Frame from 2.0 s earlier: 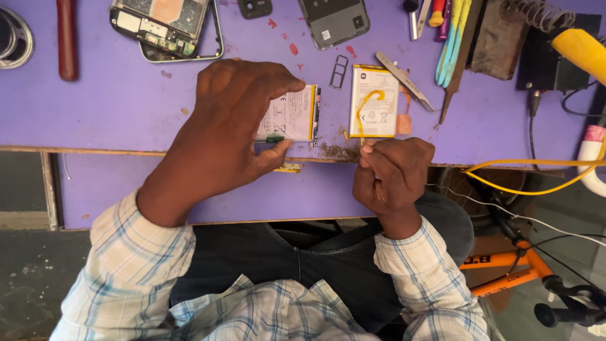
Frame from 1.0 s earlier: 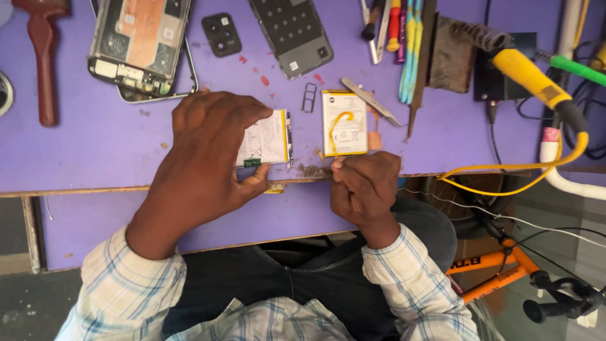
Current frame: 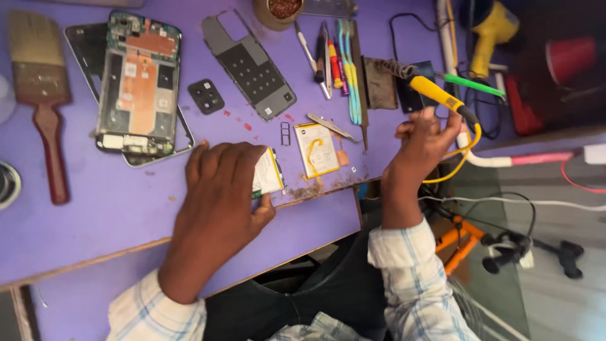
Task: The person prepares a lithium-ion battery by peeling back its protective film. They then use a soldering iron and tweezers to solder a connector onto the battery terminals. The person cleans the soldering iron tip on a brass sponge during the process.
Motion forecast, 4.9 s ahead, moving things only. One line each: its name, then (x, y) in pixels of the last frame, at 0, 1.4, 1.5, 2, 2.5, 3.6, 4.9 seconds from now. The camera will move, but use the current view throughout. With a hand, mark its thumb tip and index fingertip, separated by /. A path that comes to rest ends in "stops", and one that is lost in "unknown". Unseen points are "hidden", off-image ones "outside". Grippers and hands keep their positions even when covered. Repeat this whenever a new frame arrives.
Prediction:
yellow soldering iron: (423, 86) (436, 166) (421, 163) (437, 197) (422, 227) (416, 229) (419, 171)
white Realme battery with green tab: (258, 174) (262, 172) (262, 173) (260, 165) stops
left hand: (269, 201)/(261, 148) (282, 198)/(274, 146) (283, 197)/(274, 146) (280, 189)/(268, 140) (278, 187)/(267, 144) (274, 187)/(267, 143) (280, 185)/(269, 135)
right hand: (430, 114)/(448, 108) (450, 171)/(445, 155) (439, 167)/(427, 147) (437, 189)/(434, 175) (417, 237)/(413, 213) (403, 249)/(404, 230) (435, 159)/(419, 173)

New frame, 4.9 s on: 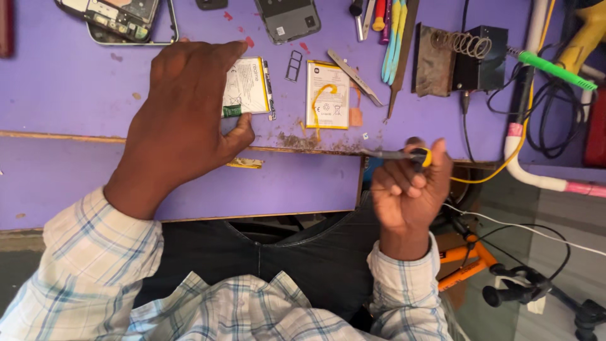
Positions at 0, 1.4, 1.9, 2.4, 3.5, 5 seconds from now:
yellow soldering iron: (421, 156) (415, 147) (409, 148) (430, 155) (243, 211) (263, 216)
round brass tip cleaner with metal sponge: hidden outside outside outside (176, 184) (188, 188)
white Realme battery with green tab: (235, 87) (223, 85) stops
left hand: (248, 120)/(242, 45) outside unknown
right hand: (445, 148)/(419, 158) (423, 148)/(416, 135) (413, 147)/(407, 133) (442, 163)/(433, 143) (238, 213)/(234, 201) (253, 213)/(248, 207)

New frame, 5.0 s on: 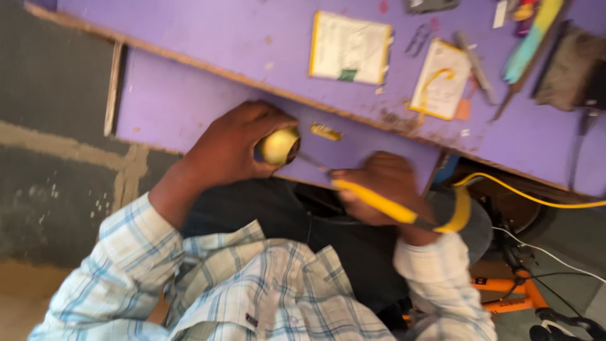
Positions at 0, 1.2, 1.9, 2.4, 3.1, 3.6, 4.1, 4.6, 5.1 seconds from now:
yellow soldering iron: (350, 189) (377, 200) (364, 211) (355, 193) (370, 200) (428, 206) (485, 161) (480, 163) (381, 191)
round brass tip cleaner with metal sponge: (280, 147) (279, 158) (280, 153) (292, 145) (292, 151) (290, 149) (278, 152) (261, 129) (301, 164)
left hand: (278, 162)/(291, 120) (277, 177)/(289, 128) (279, 170)/(293, 121) (295, 161)/(304, 119) (292, 170)/(307, 125) (292, 166)/(302, 125) (278, 186)/(274, 118) (275, 164)/(250, 84) (288, 189)/(304, 138)
right hand: (341, 184)/(339, 177) (356, 198)/(352, 184) (352, 200)/(351, 189) (355, 189)/(348, 177) (359, 195)/(353, 187) (427, 206)/(417, 191) (509, 148)/(485, 150) (506, 152)/(473, 150) (389, 192)/(378, 175)

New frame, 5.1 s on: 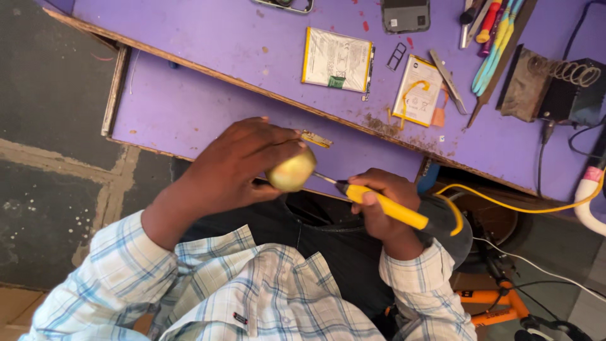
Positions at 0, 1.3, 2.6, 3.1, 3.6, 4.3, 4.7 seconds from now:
yellow soldering iron: (364, 195) (487, 181) (491, 207) (449, 211) (445, 211) stops
round brass tip cleaner with metal sponge: (292, 169) (174, 23) (237, 45) stops
white Realme battery with green tab: (337, 61) (337, 61) (336, 82) (330, 92) stops
left hand: (278, 193)/(296, 144) (192, 85)/(125, 8) (322, 117)/(346, 69) (307, 132)/(338, 102) (317, 129)/(338, 103) stops
right hand: (371, 195)/(361, 182) (504, 204)/(486, 171) (512, 214)/(495, 197) (456, 220)/(454, 205) (449, 220)/(451, 207) (440, 221)/(444, 209) (443, 216)/(455, 205)

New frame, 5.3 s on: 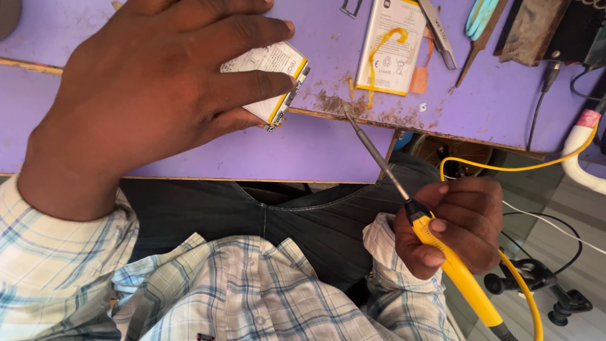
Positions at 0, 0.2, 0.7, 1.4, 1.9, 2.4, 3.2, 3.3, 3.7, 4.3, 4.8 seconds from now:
yellow soldering iron: (429, 234) (429, 234) (430, 239) (413, 219) (423, 203) (441, 186) (458, 175) (454, 177) (437, 210) (434, 201) (433, 193)
white Realme battery with green tab: (258, 75) (258, 75) (260, 79) (252, 83) (250, 81) (249, 78) (245, 89) (243, 87) stops
left hand: (249, 126)/(277, 85) (250, 126)/(276, 84) (252, 130)/(280, 92) (248, 135)/(271, 100) (250, 131)/(270, 99) (247, 134)/(265, 105) (235, 145)/(251, 101) (232, 145)/(249, 101) (229, 143)/(250, 97) stops
right hand: (432, 260)/(442, 223) (431, 255)/(443, 222) (436, 252)/(449, 228) (423, 252)/(432, 206) (440, 234)/(446, 192) (470, 210)/(466, 171) (484, 192)/(491, 154) (475, 196)/(483, 156) (450, 245)/(460, 189) (447, 234)/(459, 182) (448, 227)/(457, 173)

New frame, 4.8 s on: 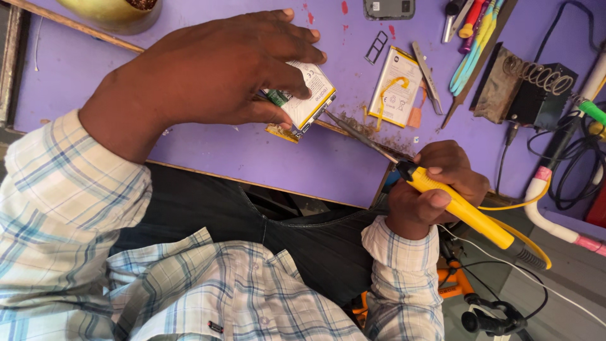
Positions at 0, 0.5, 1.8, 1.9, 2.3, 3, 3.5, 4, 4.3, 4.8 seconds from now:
right hand: (439, 201)/(442, 171) (442, 194)/(445, 168) (447, 191)/(449, 164) (447, 191)/(449, 163) (445, 192)/(446, 166) (443, 191)/(447, 169) (442, 196)/(448, 171) (442, 202)/(447, 176) (441, 203)/(445, 175) (423, 200)/(432, 173)

